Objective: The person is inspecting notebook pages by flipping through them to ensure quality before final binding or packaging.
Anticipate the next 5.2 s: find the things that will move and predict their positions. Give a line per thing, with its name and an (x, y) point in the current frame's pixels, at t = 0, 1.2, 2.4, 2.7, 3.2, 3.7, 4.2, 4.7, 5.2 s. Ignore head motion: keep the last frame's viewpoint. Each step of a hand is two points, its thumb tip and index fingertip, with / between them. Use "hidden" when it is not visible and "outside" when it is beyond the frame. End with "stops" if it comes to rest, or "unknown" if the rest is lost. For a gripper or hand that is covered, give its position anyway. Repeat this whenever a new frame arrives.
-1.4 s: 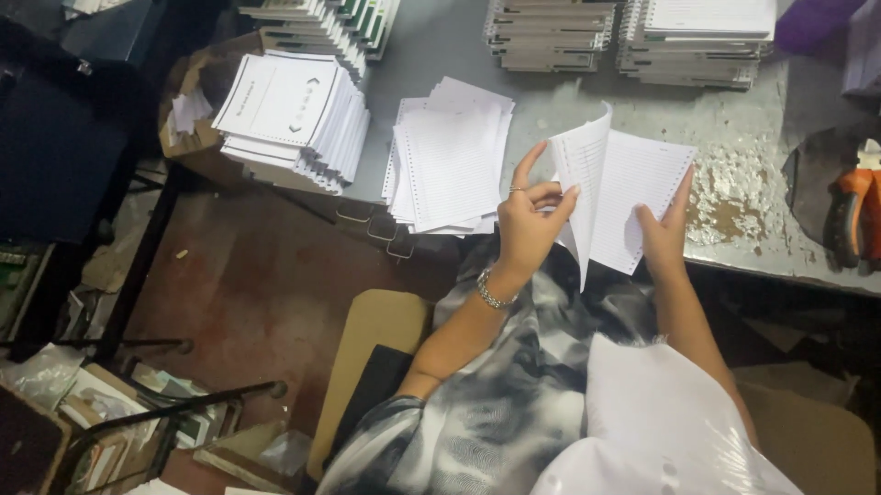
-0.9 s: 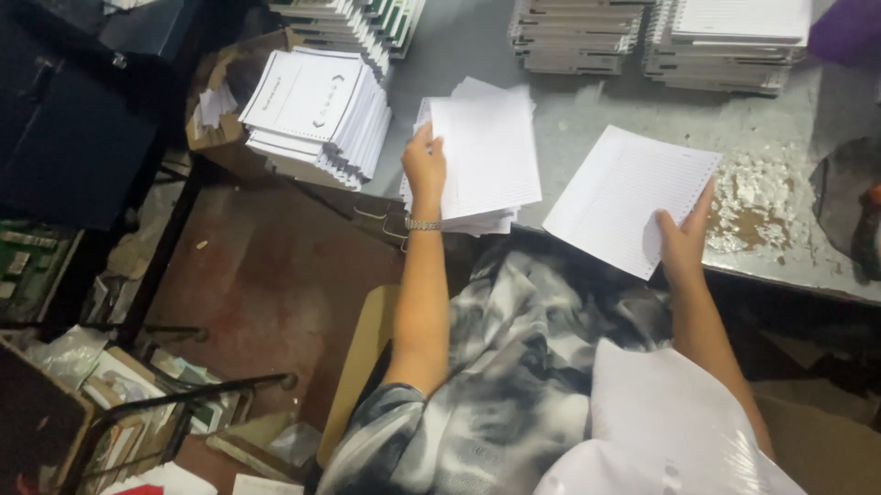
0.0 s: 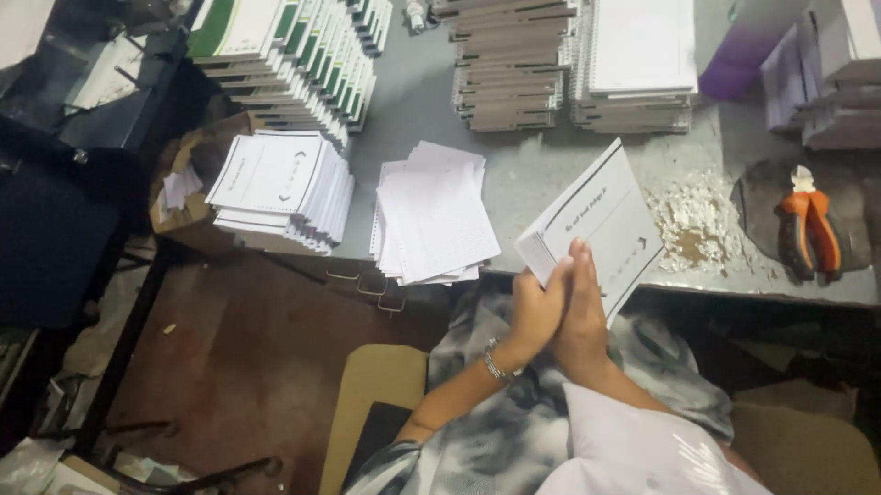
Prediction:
punched notebook page bundle with printed title page: (595, 227) (622, 235) (618, 239) (623, 237) (619, 236) (511, 307) (393, 309) (262, 177) (270, 180)
left hand: (574, 258)/(565, 254) (543, 245)/(537, 235) (548, 236)/(550, 223) (541, 249)/(539, 223) (540, 253)/(541, 229) (442, 297)/(453, 270) (295, 301)/(312, 300) (199, 275)/(227, 258) (208, 259)/(221, 246)
right hand: (547, 288)/(576, 254) (668, 265)/(676, 245) (656, 252)/(665, 238) (659, 258)/(665, 243) (656, 261)/(663, 240) (577, 303)/(555, 281) (420, 277)/(417, 264) (285, 174)/(301, 177) (279, 176)/(300, 166)

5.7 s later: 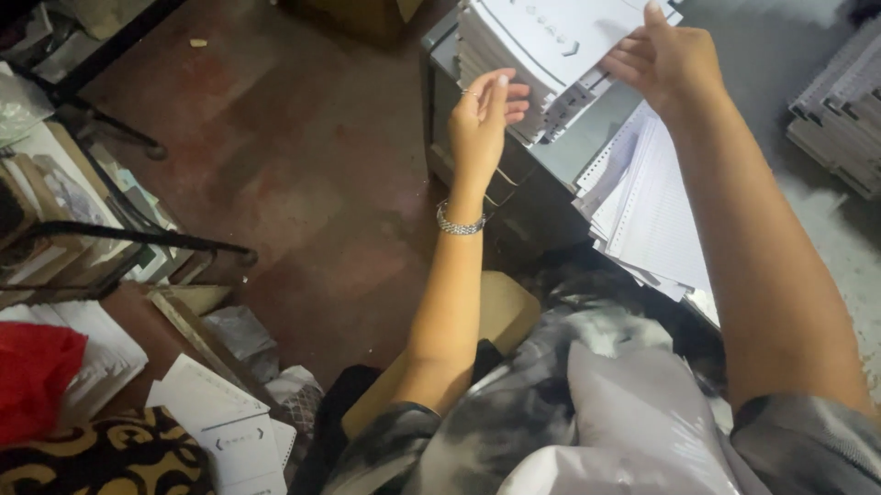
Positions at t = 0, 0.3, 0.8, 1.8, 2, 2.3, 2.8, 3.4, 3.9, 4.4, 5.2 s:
punched notebook page bundle with printed title page: hidden hidden hidden hidden outside (806, 396) (731, 379) outside (813, 431) (767, 415) (869, 378)
left hand: (501, 82)/(514, 76) (501, 80)/(513, 73) (606, 129)/(616, 129) (845, 378)/(836, 385) outside (763, 363)/(750, 369) (704, 364)/(690, 350) (869, 488)/outside (839, 378)/(817, 361) (765, 388)/(744, 356) (873, 379)/(867, 319)
right hand: (649, 5)/(628, 36) (651, 55)/(652, 65) outside unknown

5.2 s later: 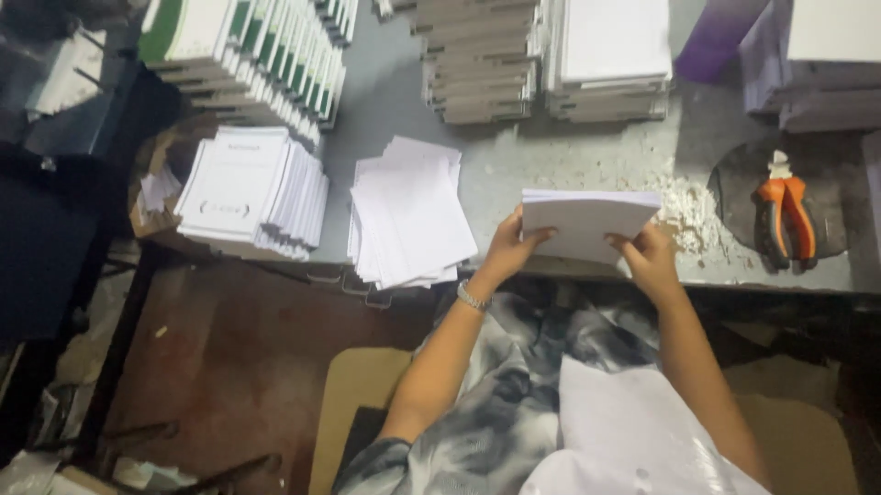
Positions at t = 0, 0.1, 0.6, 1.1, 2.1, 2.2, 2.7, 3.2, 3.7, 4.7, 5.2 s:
punched notebook page bundle with printed title page: (588, 224) (587, 224) (576, 256) (575, 266) (576, 245) (580, 238) (566, 223) (583, 217) (587, 218) (591, 231) (594, 234)
left hand: (562, 230)/(540, 194) (562, 229)/(540, 196) (545, 239)/(539, 226) (542, 260)/(523, 242) (544, 232)/(532, 205) (551, 216)/(535, 185) (553, 206)/(567, 192) (569, 213)/(586, 208) (579, 223)/(587, 217) (578, 225)/(577, 208) (581, 230)/(583, 219)
right hand: (611, 238)/(615, 224) (610, 237)/(613, 226) (609, 244)/(619, 218) (598, 264)/(610, 269) (609, 240)/(617, 235) (613, 239)/(621, 237) (596, 206)/(597, 177) (573, 231)/(619, 194) (585, 257)/(627, 221) (591, 258)/(651, 264) (602, 280)/(647, 260)

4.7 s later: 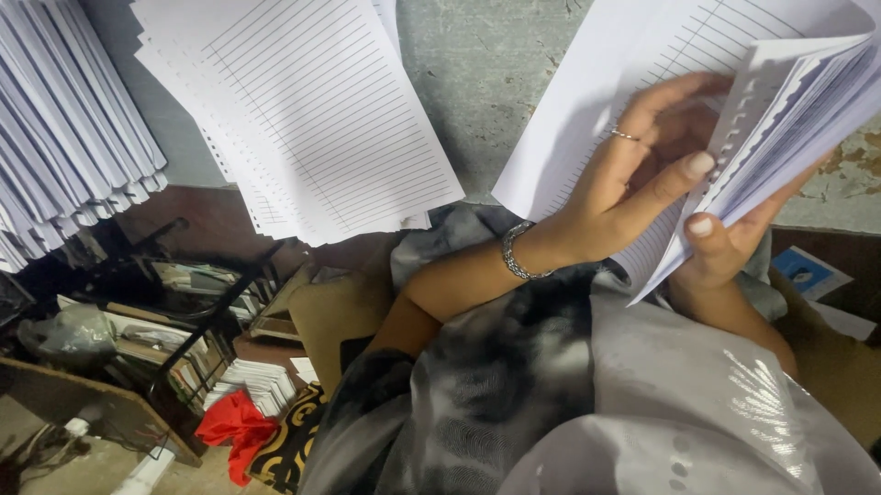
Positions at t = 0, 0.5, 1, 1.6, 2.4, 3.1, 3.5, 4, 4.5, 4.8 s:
punched notebook page bundle with printed title page: (723, 117) (726, 119) (730, 120) (732, 122) (735, 124) (741, 123) (741, 126) (814, 133) (724, 167) (677, 204)
thin set of lined punched sheets: hidden hidden hidden hidden hidden hidden hidden (721, 137) (432, 193) (322, 144)
left hand: (705, 167)/(715, 83) (708, 178)/(724, 135) (704, 167)/(707, 91) (718, 181)/(725, 152) (719, 185)/(727, 145) (722, 189)/(731, 149) (721, 187)/(731, 154) (702, 173)/(690, 166) (286, 201)/(282, 212) (202, 150)/(194, 141)
right hand: (700, 214)/(817, 134) (701, 213)/(815, 136) (697, 215)/(816, 135) (697, 213)/(815, 140) (695, 212)/(816, 146) (694, 213)/(813, 144) (694, 215)/(813, 142) (724, 158)/outside (696, 195)/outside (720, 202)/outside

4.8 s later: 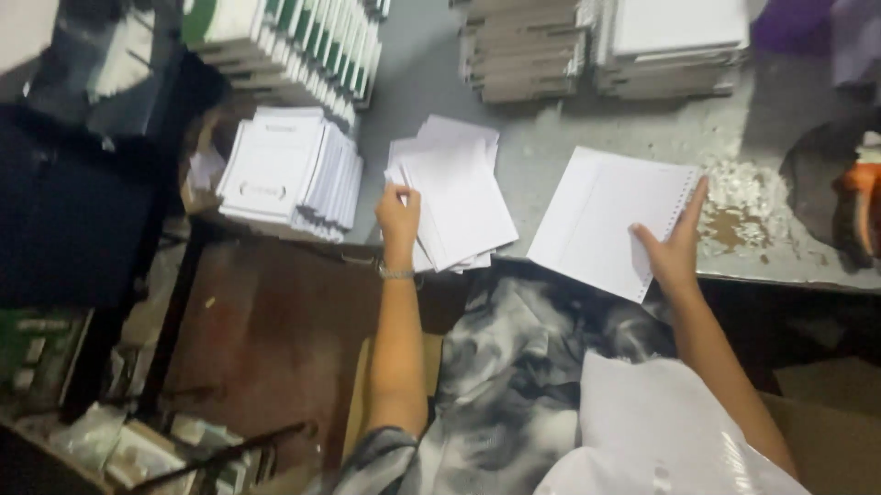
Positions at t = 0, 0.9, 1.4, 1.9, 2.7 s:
punched notebook page bundle with printed title page: (615, 223) (607, 269) (644, 258) (617, 286) (634, 225)
left hand: (409, 193)/(406, 192) (568, 279)/(570, 270) (525, 255)/(533, 268) (563, 290)/(563, 273) (560, 227)/(559, 205)
right hand: (635, 226)/(712, 174) (596, 357)/(602, 292) (718, 290)/(736, 271) (694, 305)/(683, 305) (677, 244)/(693, 223)

